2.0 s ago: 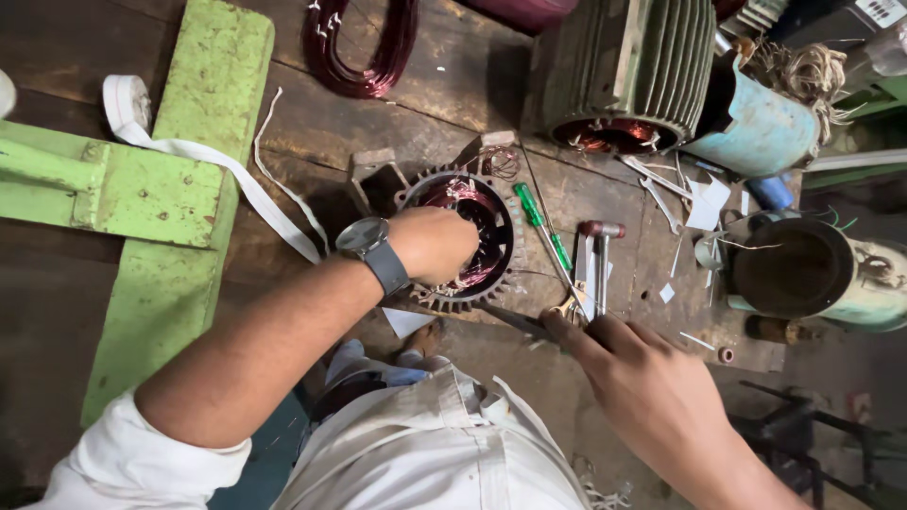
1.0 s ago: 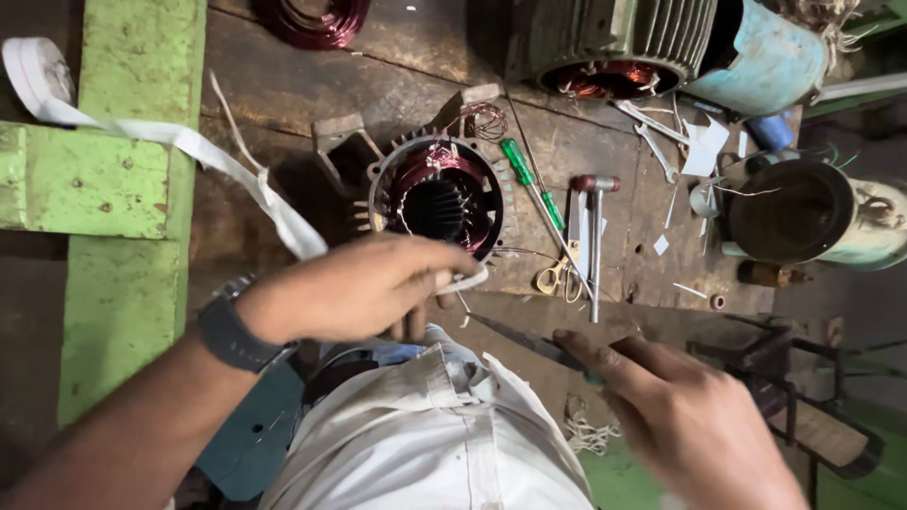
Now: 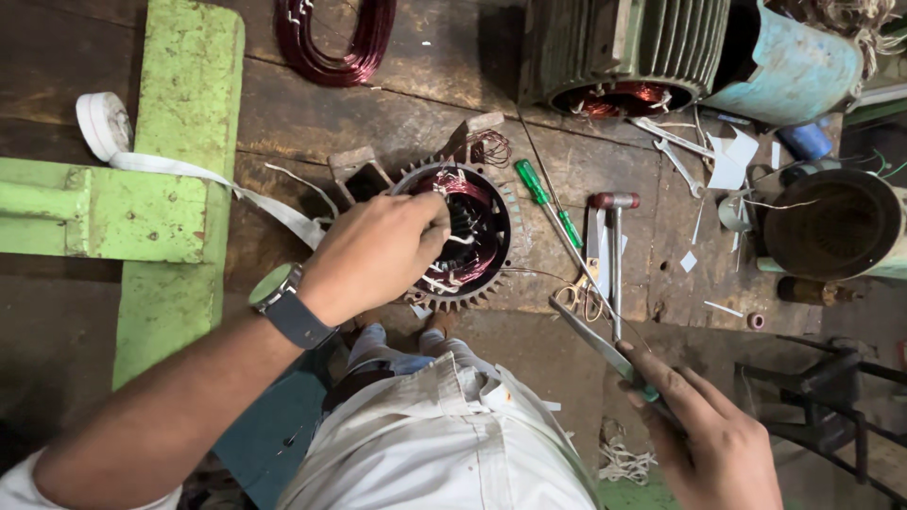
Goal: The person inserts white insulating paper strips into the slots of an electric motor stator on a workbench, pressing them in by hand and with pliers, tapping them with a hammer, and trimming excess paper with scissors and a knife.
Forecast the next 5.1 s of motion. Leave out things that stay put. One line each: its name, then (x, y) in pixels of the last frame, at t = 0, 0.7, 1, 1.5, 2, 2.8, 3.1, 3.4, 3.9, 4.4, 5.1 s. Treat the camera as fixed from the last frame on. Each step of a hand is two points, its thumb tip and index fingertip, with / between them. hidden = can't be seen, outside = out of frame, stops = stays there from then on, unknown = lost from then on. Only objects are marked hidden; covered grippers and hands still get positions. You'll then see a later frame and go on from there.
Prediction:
white cloth tape roll with loose strip: (198, 171) (200, 163) (198, 166) (198, 168) (201, 168) (212, 168) (238, 178) (258, 186) (265, 186) (261, 172) (261, 167)
teal-handled pliers: (616, 360) (540, 301) (520, 289) (513, 291) (519, 331) (551, 271) (537, 248) (542, 241) (543, 258) stops
left hand: (447, 231)/(434, 225) (424, 237)/(434, 240) (420, 241)/(427, 246) (422, 246)/(420, 249) (443, 249)/(449, 256) (501, 308)/(501, 294) (550, 333)/(558, 321) (571, 336)/(570, 330) (565, 355)/(570, 334) (571, 307)/(575, 287) (563, 262)/(523, 270)
right hand: (632, 399)/(636, 347) (599, 327)/(549, 264) (568, 308)/(502, 244) (548, 302)/(485, 247) (517, 347)/(511, 321) (587, 313)/(589, 282) (595, 308)/(596, 261) (603, 298)/(597, 256) (611, 334)/(621, 303) (559, 336)/(565, 314) (590, 314)/(579, 326)

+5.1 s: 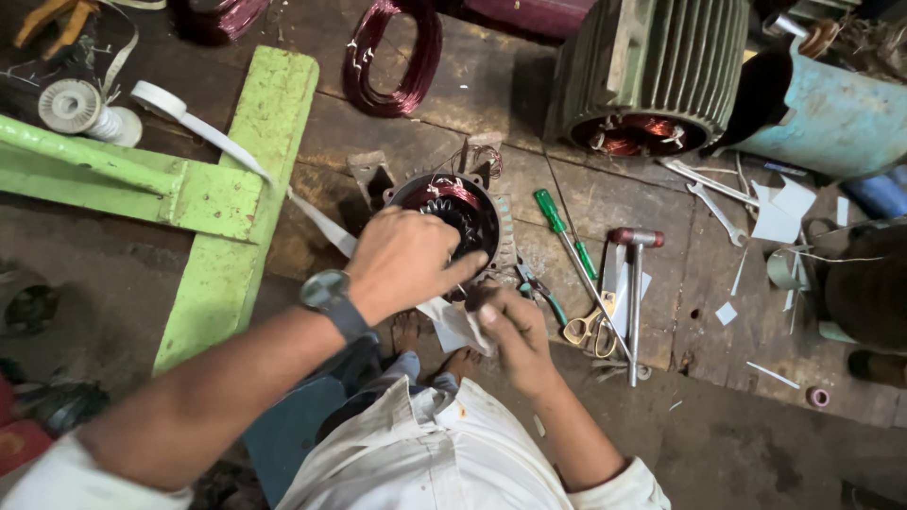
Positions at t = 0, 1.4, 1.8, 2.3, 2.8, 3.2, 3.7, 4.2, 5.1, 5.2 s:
white cloth tape roll with loose strip: (283, 187) (257, 173) stops
red-headed mallet with steel handle: (636, 288) (529, 304) (538, 298) (612, 297) (631, 295) (517, 307) (569, 301) (483, 341) (722, 260) (681, 269)
left hand: (470, 263)/(432, 266) (342, 249)/(342, 239) (333, 218)/(329, 213) (333, 209)/(331, 206) (334, 216)/(331, 213) (335, 218)/(329, 214) (346, 228)/(327, 217) (337, 226)/(334, 224) (356, 225)/(359, 212) (380, 235)/(374, 225)
right hand: (484, 311)/(482, 326) (487, 290)/(479, 257) (445, 220)/(448, 198) (448, 200)/(434, 155) (472, 218)/(484, 179) (419, 253)/(438, 214) (405, 224)/(428, 189) (416, 280)/(427, 244) (609, 280)/(622, 237) (616, 294)/(627, 262)

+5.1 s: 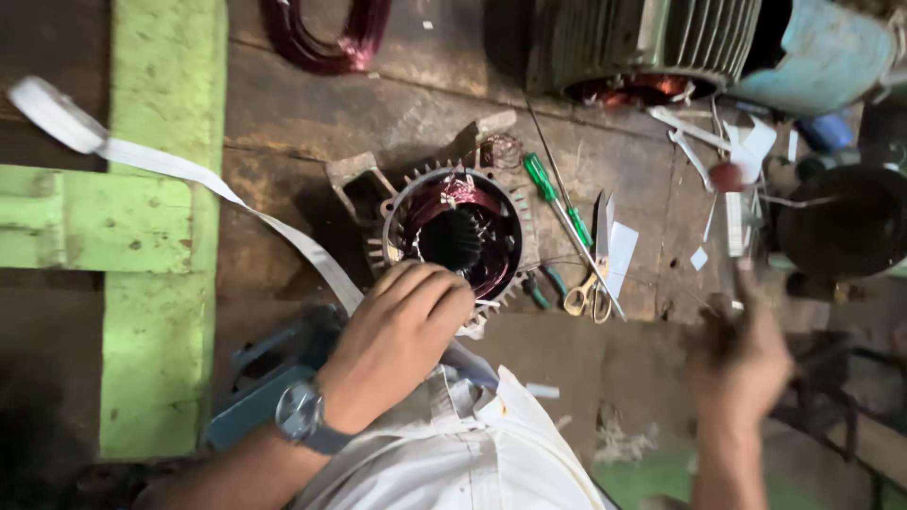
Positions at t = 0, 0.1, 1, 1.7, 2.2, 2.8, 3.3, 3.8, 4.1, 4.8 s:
white cloth tape roll with loose strip: (210, 178) (210, 178) (274, 212) (288, 217) (271, 210) (222, 180) (211, 178) (220, 189) (225, 187) (272, 198)
red-headed mallet with steel handle: (734, 224) (682, 227) (619, 222) stops
left hand: (455, 316)/(458, 300) (488, 325)/(482, 315) (594, 366)/(566, 366) (584, 405)/(556, 388) (567, 486)/(552, 469) (418, 399)/(423, 377) (446, 369)/(465, 357) (431, 367)/(452, 350) (450, 382)/(407, 373) (559, 359)/(545, 345)
right hand: (722, 319)/(740, 274) (689, 305)/(703, 273) (615, 399)/(605, 394) outside/(611, 504) (552, 393)/(537, 379) (494, 383)/(478, 356) (476, 370)/(490, 346) (519, 321)/(523, 328) (508, 346)/(502, 341) (640, 306)/(650, 302)

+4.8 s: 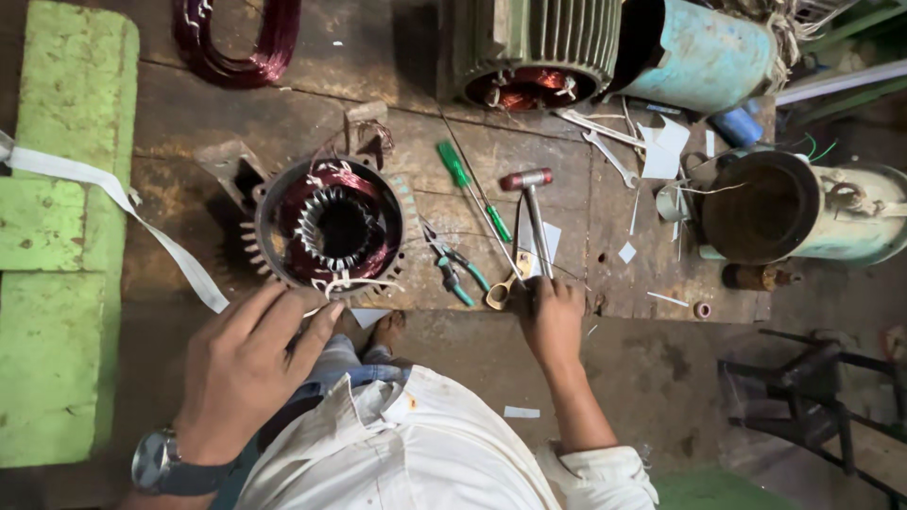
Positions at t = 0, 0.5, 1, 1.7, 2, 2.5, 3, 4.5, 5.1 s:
white cloth tape roll with loose strip: (120, 195) (145, 214) (136, 199) (145, 199) (108, 181) (45, 195) stops
brass-handled scissors: (516, 275) (526, 284) (483, 355) (486, 352) (516, 280) (463, 256) stops
left hand: (332, 311)/(316, 296) (384, 357)/(411, 316) (302, 379)/(290, 378) (120, 420)/(105, 412) outside (164, 423)/(165, 409) (98, 332)/(110, 320) (153, 280)/(169, 252) (139, 277)/(149, 253)
right hand: (517, 291)/(529, 287) (523, 318)/(538, 316) (498, 432)/(519, 394) (516, 397)/(509, 373) (529, 325)/(539, 318) (290, 355)/(274, 318) (227, 328)/(217, 311) (203, 289)/(217, 273) (194, 310)/(175, 274)

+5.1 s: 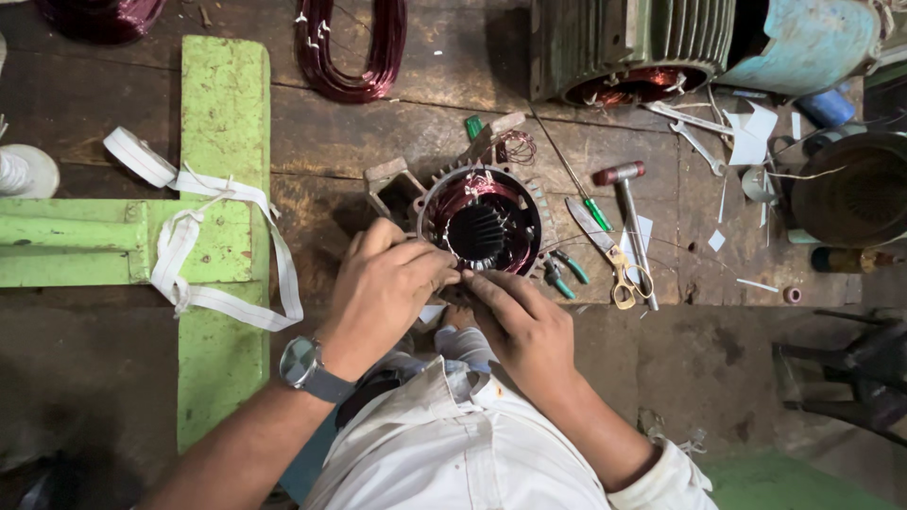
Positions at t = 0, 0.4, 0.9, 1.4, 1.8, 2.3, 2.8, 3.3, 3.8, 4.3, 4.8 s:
small motor stator with copper windings: (479, 224) (479, 224) (479, 224) (479, 224) (479, 224) (479, 224) (479, 224) (479, 224) (479, 224) (504, 221) (460, 207)
left hand: (448, 279)/(453, 259) (460, 242)/(448, 242) (447, 263)/(459, 258) (504, 281)/(501, 250) (661, 305)/(651, 291) (656, 272)/(655, 267) (625, 295)/(627, 265) (627, 300)/(634, 286) (634, 307)/(624, 270) (579, 303)/(513, 288) (397, 131)/(370, 124)
right hand: (475, 306)/(470, 276) (468, 305)/(463, 270) (468, 290)/(470, 267) (580, 259)/(585, 210) (693, 350)/(687, 338) (675, 261)/(668, 244) (648, 283)/(619, 254) (643, 279)/(642, 271) (642, 284)/(631, 260) (601, 121)/(582, 99) (625, 282)/(593, 264)

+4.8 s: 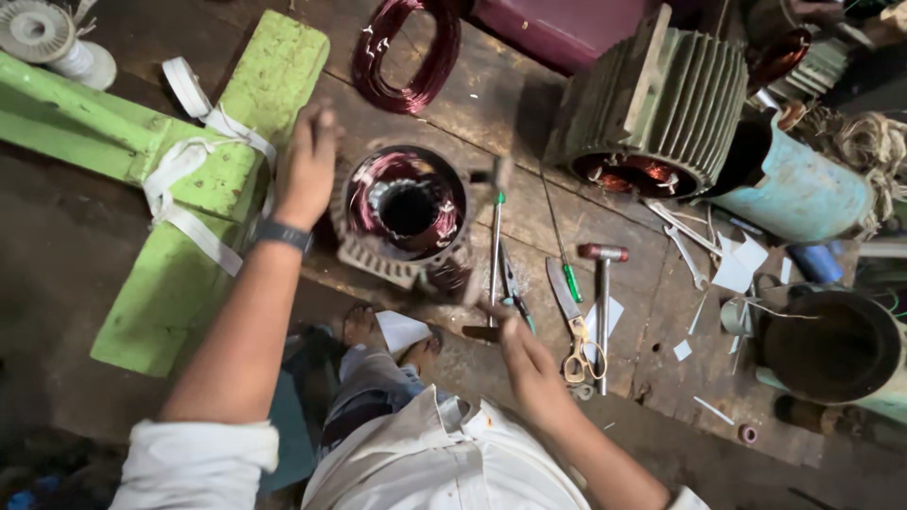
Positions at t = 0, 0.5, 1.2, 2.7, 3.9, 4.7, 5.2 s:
small motor stator with copper windings: (407, 210) (398, 187) (350, 137) (443, 222) (346, 126) (344, 131) (350, 119)
large green-handled screwdriver: (496, 238) (496, 238) (496, 238) (513, 222) (505, 158) (332, 276) (452, 39)
left hand: (339, 97)/(332, 94) (407, 280)/(394, 239) (328, 255)/(337, 191) (418, 260)/(446, 248) (320, 205)/(334, 150) (311, 210)/(328, 157) (315, 201)/(330, 150)
right hand: (513, 313)/(498, 294) (497, 210)/(495, 210) (375, 245)/(384, 226) (522, 283)/(535, 279) (403, 190)/(407, 184) (347, 225)/(345, 218) (359, 139)/(374, 133)

